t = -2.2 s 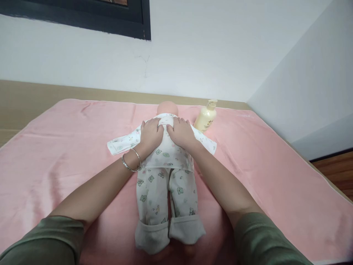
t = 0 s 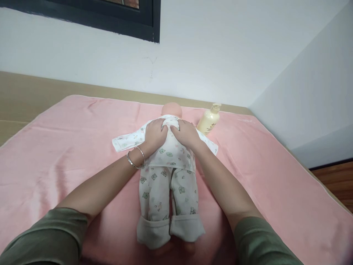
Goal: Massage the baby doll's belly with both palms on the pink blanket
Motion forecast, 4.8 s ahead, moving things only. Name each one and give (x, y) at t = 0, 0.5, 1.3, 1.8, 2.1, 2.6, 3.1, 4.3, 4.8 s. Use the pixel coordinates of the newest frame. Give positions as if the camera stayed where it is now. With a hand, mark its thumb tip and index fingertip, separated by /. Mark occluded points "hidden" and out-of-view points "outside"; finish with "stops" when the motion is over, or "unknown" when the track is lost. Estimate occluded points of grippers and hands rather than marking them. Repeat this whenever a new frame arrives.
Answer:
left hand: (164, 125)/(167, 121) (168, 128)/(169, 122) (164, 127)/(168, 120) (170, 132)/(170, 123) (163, 124)/(166, 125) stops
right hand: (172, 124)/(175, 125) (173, 124)/(176, 121) (174, 127)/(176, 119) (175, 123)/(180, 116) (168, 132)/(171, 121) (173, 129)/(176, 122) (176, 123)/(178, 117) (174, 124)/(174, 120) (173, 131)/(172, 133)

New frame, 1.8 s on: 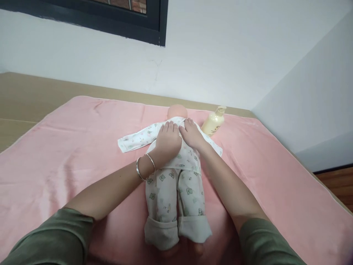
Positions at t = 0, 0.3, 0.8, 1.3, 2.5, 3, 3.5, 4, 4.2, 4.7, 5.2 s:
left hand: (176, 133)/(176, 125) (169, 125)/(171, 127) (171, 126)/(174, 125) (169, 125)/(173, 121) (171, 127)/(173, 122) (170, 127)/(171, 121) (172, 129)/(175, 128) (173, 132)/(174, 136) (172, 131)/(174, 136) (174, 131)/(176, 133) (172, 124)/(172, 128)
right hand: (180, 125)/(185, 118) (173, 133)/(176, 123) (179, 130)/(181, 124) (181, 124)/(182, 119) (179, 126)/(179, 121) (178, 133)/(177, 134) (178, 128)/(179, 127) (180, 125)/(182, 127) (179, 128)/(180, 129) (178, 126)/(183, 123) (176, 133)/(177, 127)

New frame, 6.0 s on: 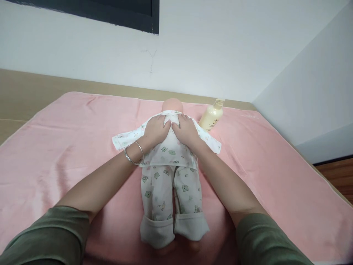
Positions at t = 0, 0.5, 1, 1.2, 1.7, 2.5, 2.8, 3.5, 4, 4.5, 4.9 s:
left hand: (168, 119)/(167, 120) (168, 119)/(167, 121) (168, 119)/(167, 121) (168, 119)/(167, 121) (168, 119)/(168, 120) (168, 122)/(170, 123) (171, 124)/(171, 125) (168, 122)/(167, 127) (166, 121)/(166, 127) (171, 125)/(171, 129) (167, 121)/(168, 128)

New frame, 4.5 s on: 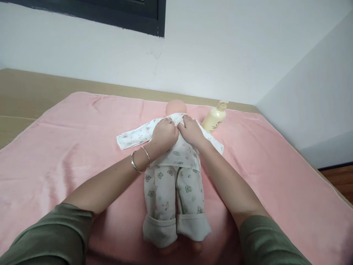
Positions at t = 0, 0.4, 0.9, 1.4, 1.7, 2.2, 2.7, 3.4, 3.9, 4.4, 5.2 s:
left hand: (175, 126)/(175, 130) (171, 122)/(171, 129) (172, 121)/(172, 127) (172, 121)/(172, 127) (172, 122)/(172, 127) (172, 122)/(172, 127) (172, 122)/(173, 125) (171, 122)/(172, 120) stops

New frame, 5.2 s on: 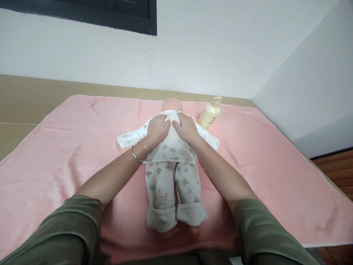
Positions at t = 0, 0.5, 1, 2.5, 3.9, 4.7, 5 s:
left hand: (168, 119)/(169, 117) (168, 120)/(168, 117) (168, 120)/(168, 117) (167, 121)/(168, 117) (170, 127)/(174, 126) (171, 125)/(171, 124) (171, 124)/(171, 124)

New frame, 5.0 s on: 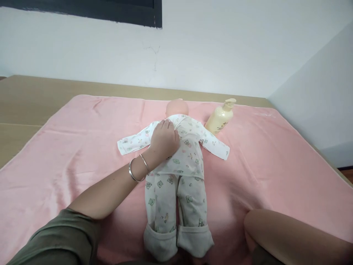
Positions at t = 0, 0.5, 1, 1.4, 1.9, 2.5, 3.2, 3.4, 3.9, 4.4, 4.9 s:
left hand: (175, 130)/(175, 129) (175, 130)/(175, 128) (175, 130)/(175, 129) (176, 130)/(177, 120) (174, 129)/(173, 130) (172, 129)/(171, 133) (176, 131)/(176, 133) (176, 131)/(175, 133) (173, 125)/(172, 126) (175, 129)/(175, 130) (172, 124)/(172, 128)

